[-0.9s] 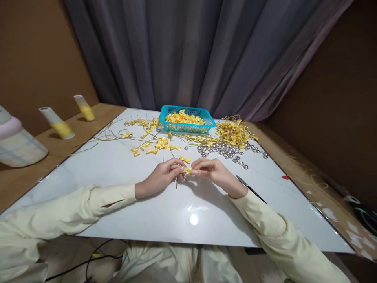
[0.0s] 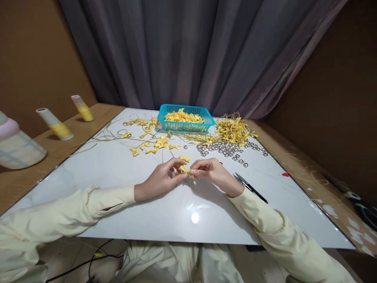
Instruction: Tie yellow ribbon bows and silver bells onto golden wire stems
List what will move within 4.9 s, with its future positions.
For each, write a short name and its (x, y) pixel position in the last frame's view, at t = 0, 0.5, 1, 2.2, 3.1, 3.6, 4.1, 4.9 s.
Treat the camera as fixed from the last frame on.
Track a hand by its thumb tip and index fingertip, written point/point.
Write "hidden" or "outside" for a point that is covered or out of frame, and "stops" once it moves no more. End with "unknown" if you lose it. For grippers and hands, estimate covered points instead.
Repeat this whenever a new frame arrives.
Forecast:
yellow ribbon bow with silver bell: (183, 169) (186, 163) (179, 163) (179, 168) (177, 164) stops
thin golden wire loop: (191, 176) (190, 177) (188, 177) (179, 134) (184, 170) (180, 173) (185, 169) (186, 182)
left hand: (187, 175)/(186, 165) (186, 167)/(190, 164) (187, 166)/(189, 169) (185, 171)/(190, 164) (182, 171)/(185, 169) (178, 167)/(180, 165) (177, 163)/(177, 168) (183, 184)/(180, 187)
right hand: (189, 172)/(190, 176) (186, 170)/(184, 173) (187, 176)/(184, 177) (179, 137)/(180, 136) (188, 169)/(185, 170) (190, 172)/(183, 174) (193, 164)/(188, 165) (193, 180)/(188, 170)

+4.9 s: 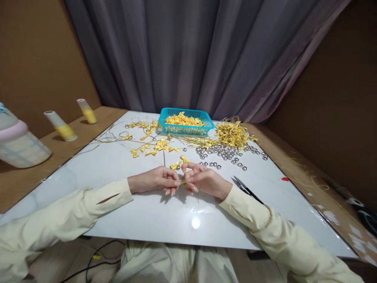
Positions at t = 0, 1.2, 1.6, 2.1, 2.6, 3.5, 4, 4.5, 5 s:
yellow ribbon bow with silver bell: (176, 166) (176, 166) (176, 166) (176, 166) (176, 166) (176, 166) (176, 166) (178, 162) (182, 161)
thin golden wire loop: (183, 183) (179, 189) (180, 192) (181, 183) (181, 181) (177, 198) (179, 190) (185, 170) (186, 166)
left hand: (180, 185)/(177, 188) (179, 184)/(177, 195) (180, 193)/(178, 201) (178, 183)/(179, 191) (177, 181)/(179, 189) (177, 195)/(176, 204) (181, 185)/(178, 193) (179, 166)/(175, 165) (186, 164)/(185, 165)
right hand: (189, 182)/(185, 172) (183, 191)/(183, 193) (182, 192)/(182, 196) (186, 185)/(182, 181) (184, 181)/(178, 182) (179, 195)/(179, 199) (183, 186)/(180, 191) (191, 168)/(190, 176) (193, 163)/(188, 169)

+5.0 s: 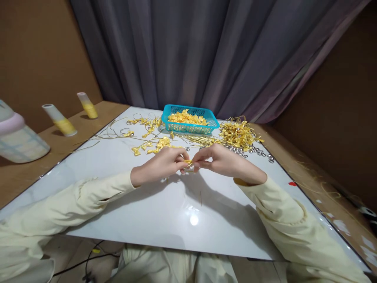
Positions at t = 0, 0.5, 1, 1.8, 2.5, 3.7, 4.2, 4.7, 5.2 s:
yellow ribbon bow with silver bell: (187, 164) (190, 163) (192, 164) (190, 168) (187, 171) hidden hidden (183, 170) (186, 170)
thin golden wire loop: (190, 167) (193, 168) (195, 169) (195, 171) (190, 173) (190, 180) (190, 177) (190, 171) (190, 175)
left hand: (190, 165)/(188, 166) (189, 162)/(189, 165) (194, 169)/(190, 168) (193, 173)/(188, 163) (190, 178)/(187, 173) (188, 180)/(186, 188) (188, 178)/(185, 185) (184, 163)/(184, 164) (185, 172)/(182, 173)
right hand: (197, 165)/(191, 170) (200, 161)/(193, 165) (202, 167)/(195, 173) (201, 169)/(196, 175) (193, 173)/(191, 178) (195, 180)/(189, 184) (194, 177)/(191, 182) (197, 171)/(194, 177) (196, 176)/(193, 181)

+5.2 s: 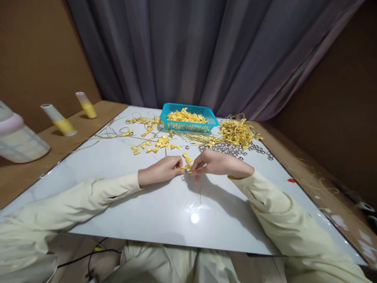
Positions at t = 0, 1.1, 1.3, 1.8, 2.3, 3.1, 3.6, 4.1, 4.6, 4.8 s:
thin golden wire loop: (189, 172) (191, 170) (191, 169) (191, 172) (190, 169) (188, 171) (189, 176) (190, 177) (190, 185) (190, 184)
left hand: (184, 170)/(181, 171) (191, 164)/(189, 164) (187, 162)/(189, 165) (189, 166)/(189, 168) (188, 165)/(188, 166) (188, 167)/(185, 167) (188, 172)/(187, 171) stops
right hand: (195, 173)/(191, 178) (195, 168)/(190, 170) (197, 167)/(191, 170) (196, 167)/(191, 172) (196, 162)/(194, 167) (192, 165)/(189, 166) (193, 172)/(190, 175) (193, 173)/(191, 175) (190, 173)/(194, 174) (190, 173)/(195, 168)

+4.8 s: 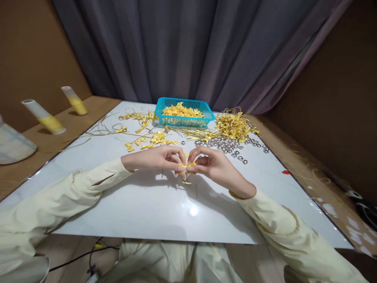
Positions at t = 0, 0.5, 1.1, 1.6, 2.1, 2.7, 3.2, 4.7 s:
thin golden wire loop: (186, 180) (184, 172) (184, 168) (188, 164) (188, 170) (187, 178) (189, 179) (182, 187)
left hand: (186, 170)/(186, 169) (183, 161)/(183, 156) (178, 158)/(175, 154) (185, 166)/(183, 164) (180, 170)/(181, 171) (184, 177)/(185, 179) (185, 181)/(186, 186) (186, 186)/(186, 195)
right hand: (186, 169)/(192, 164) (194, 161)/(193, 155) (186, 157)/(177, 169) (195, 154)/(194, 158) (197, 169)/(192, 168) (195, 177)/(193, 170) (193, 177)/(192, 175) (188, 187)/(189, 191)

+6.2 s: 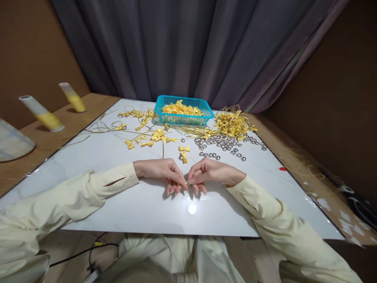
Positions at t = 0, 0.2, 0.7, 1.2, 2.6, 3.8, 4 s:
thin golden wire loop: (187, 184) (188, 184) (186, 187) (185, 185) (184, 181) (204, 162) (199, 164)
left hand: (186, 184)/(187, 191) (186, 184)/(186, 192) (188, 188)/(186, 196) (185, 185)/(184, 193) (183, 184)/(182, 190) (188, 161)/(183, 157) (188, 158)/(182, 155)
right hand: (190, 183)/(190, 187) (191, 187)/(189, 189) (190, 190)/(189, 195) (188, 187)/(190, 194) (190, 182)/(184, 185) (209, 161)/(206, 166) (206, 163)/(203, 167)

